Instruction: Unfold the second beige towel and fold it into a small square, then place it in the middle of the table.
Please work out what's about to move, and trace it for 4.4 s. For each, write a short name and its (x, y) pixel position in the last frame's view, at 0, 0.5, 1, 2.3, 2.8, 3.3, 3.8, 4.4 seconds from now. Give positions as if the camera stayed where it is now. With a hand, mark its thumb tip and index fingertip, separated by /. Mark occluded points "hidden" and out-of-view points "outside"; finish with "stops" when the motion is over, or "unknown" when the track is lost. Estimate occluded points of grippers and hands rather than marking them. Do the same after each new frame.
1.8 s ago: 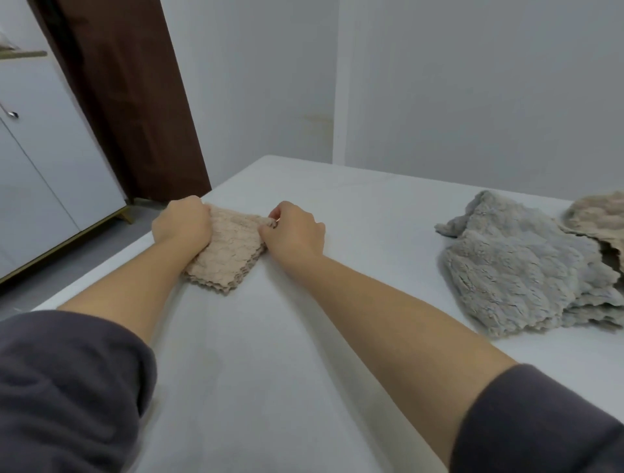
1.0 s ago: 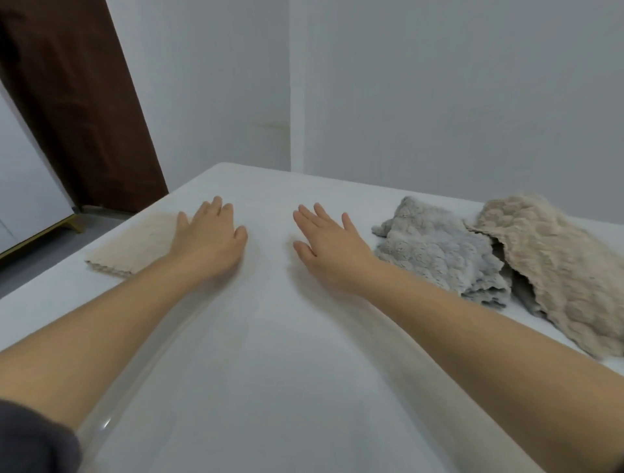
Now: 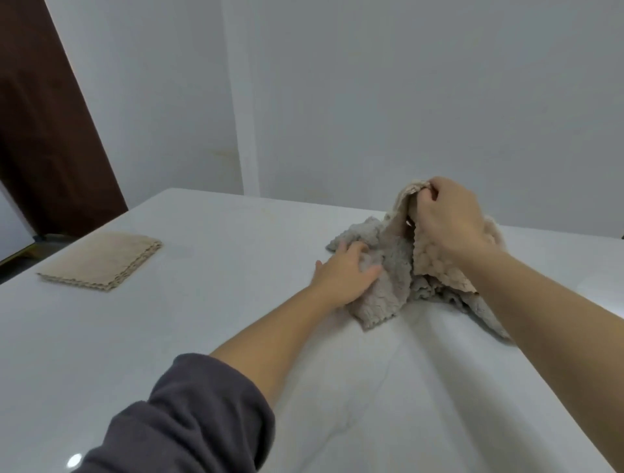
beige towel: (444, 246) (383, 263) (281, 246) (284, 400) (307, 379) (369, 388) (326, 383) (329, 375)
heap of gray and beige towels: (390, 271) (476, 295) (476, 295) (417, 270) (428, 255) (493, 272) (505, 288) (505, 288)
left hand: (383, 264)/(367, 247) (295, 156)/(307, 162) (152, 138)/(145, 154) (276, 340)/(265, 300) (308, 319)/(299, 282) (368, 327)/(357, 289) (313, 317)/(315, 287) (331, 341)/(322, 299)
right hand: (430, 188)/(423, 205) (417, 176)/(411, 176) (380, 158)/(392, 171) (355, 283)/(346, 264) (392, 266)/(398, 245) (460, 281)/(469, 264) (335, 319)/(335, 289) (353, 317)/(365, 289)

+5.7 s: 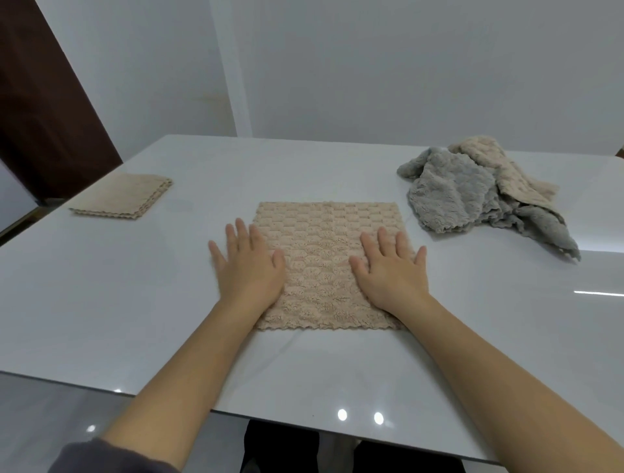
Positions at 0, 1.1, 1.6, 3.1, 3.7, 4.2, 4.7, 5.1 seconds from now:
beige towel: (328, 261) (329, 262) (330, 263) (332, 249) (331, 268) (328, 257) (326, 258) (323, 258)
left hand: (275, 247)/(249, 223) (280, 283)/(267, 249) (279, 283)/(270, 252) (257, 273)/(254, 275) (247, 238)/(229, 263) (258, 224)/(253, 236) (259, 231)/(263, 230) (257, 227)/(260, 221)
right hand: (355, 254)/(364, 230) (322, 280)/(327, 246) (378, 276)/(389, 247) (408, 262)/(406, 259) (409, 237)/(404, 237) (390, 221)/(390, 224) (387, 232)/(390, 230) (385, 234)/(383, 217)

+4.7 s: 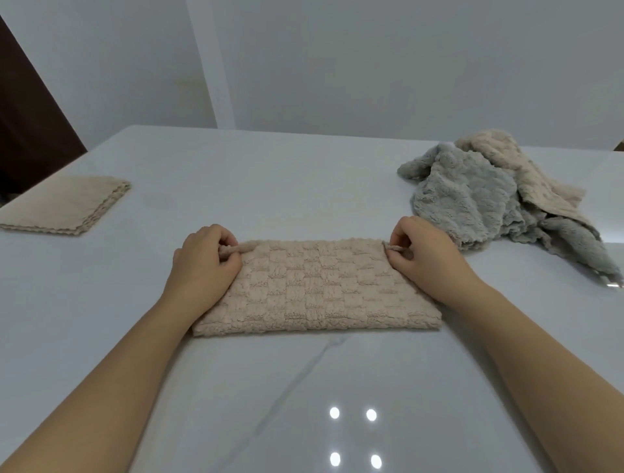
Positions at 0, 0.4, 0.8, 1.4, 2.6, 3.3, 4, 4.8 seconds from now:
left hand: (233, 251)/(238, 250) (230, 246)/(233, 240) (227, 235)/(223, 230) (231, 232)/(229, 246) (250, 255)/(236, 222) (271, 268)/(259, 233) (326, 241)/(320, 203) (234, 266)/(228, 242)
right hand: (390, 251)/(395, 249) (388, 253)/(386, 232) (401, 232)/(410, 229) (395, 234)/(401, 236) (396, 211)/(392, 198) (310, 266)/(321, 230) (377, 263)/(390, 231) (378, 262)/(391, 231)

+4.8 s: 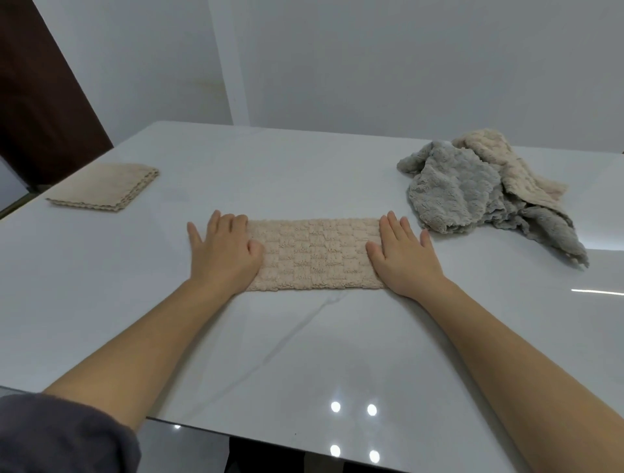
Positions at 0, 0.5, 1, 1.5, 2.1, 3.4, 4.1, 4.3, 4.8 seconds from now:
left hand: (248, 239)/(243, 220) (241, 239)/(235, 219) (244, 237)/(236, 222) (247, 236)/(234, 218) (351, 237)/(339, 212) (266, 242)/(252, 216) (266, 242)/(253, 217) (267, 240)/(251, 215) (334, 247)/(327, 217)
right hand: (372, 241)/(386, 216) (289, 215)/(293, 189) (298, 228)/(296, 210) (368, 237)/(373, 213) (370, 241)/(375, 215) (293, 250)/(290, 222) (355, 241)/(359, 216) (364, 240)/(370, 216) (364, 241)/(370, 216)

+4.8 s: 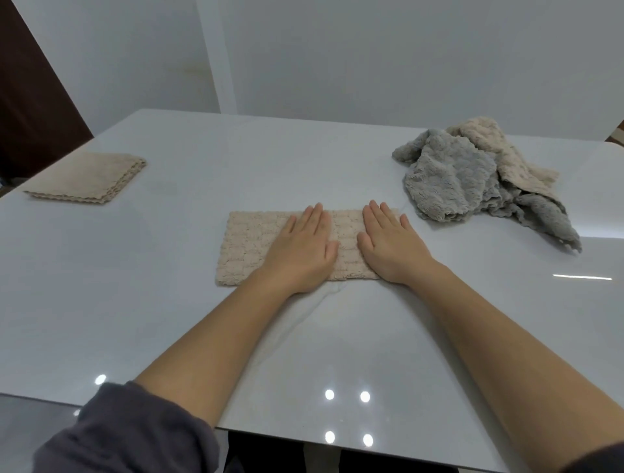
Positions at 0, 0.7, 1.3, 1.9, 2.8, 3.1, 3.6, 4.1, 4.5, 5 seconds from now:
beige towel: (317, 246) (315, 246) (319, 245) (316, 246) (297, 245) (290, 243) (333, 234) (350, 237) (350, 244) (344, 254)
left hand: (333, 238)/(324, 207) (267, 221)/(256, 189) (293, 234)/(283, 207) (245, 218)/(240, 209) (229, 209)/(230, 224) (214, 196)/(211, 219) (306, 144)/(311, 173) (364, 217)/(348, 188) (357, 233)/(344, 204) (299, 237)/(303, 218)
right hand: (363, 231)/(368, 206) (354, 217)/(358, 187) (341, 235)/(346, 207) (378, 229)/(387, 198) (296, 232)/(309, 204) (291, 229)/(304, 202) (369, 183)/(324, 205) (364, 186)/(347, 203) (372, 217)/(370, 202) (357, 227)/(379, 200)

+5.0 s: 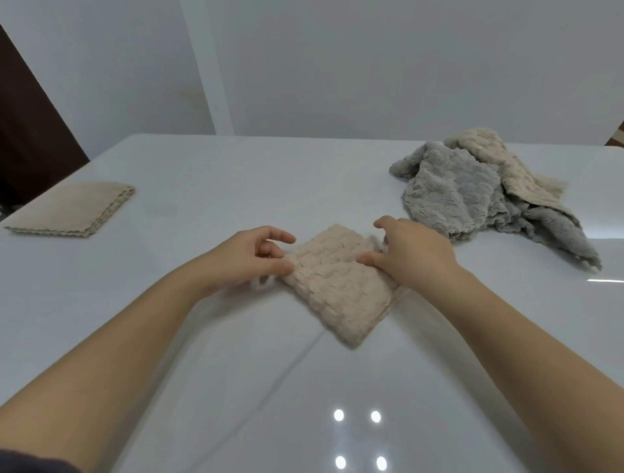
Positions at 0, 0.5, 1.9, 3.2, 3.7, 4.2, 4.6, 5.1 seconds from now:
beige towel: (341, 281) (324, 262) (311, 264) (317, 264) stops
left hand: (292, 265)/(296, 244) (283, 261)/(276, 248) (273, 284)/(253, 274) (315, 243)/(304, 217) (315, 244)/(306, 219) (315, 244)/(305, 219) (317, 247)/(306, 220) (306, 233)/(292, 203)
right hand: (354, 251)/(377, 220) (333, 225)/(338, 217) (310, 232)/(315, 215) (360, 245)/(352, 263) (332, 257)/(347, 274) (328, 270)/(331, 270) (355, 281)/(348, 282) (347, 229)/(342, 211)

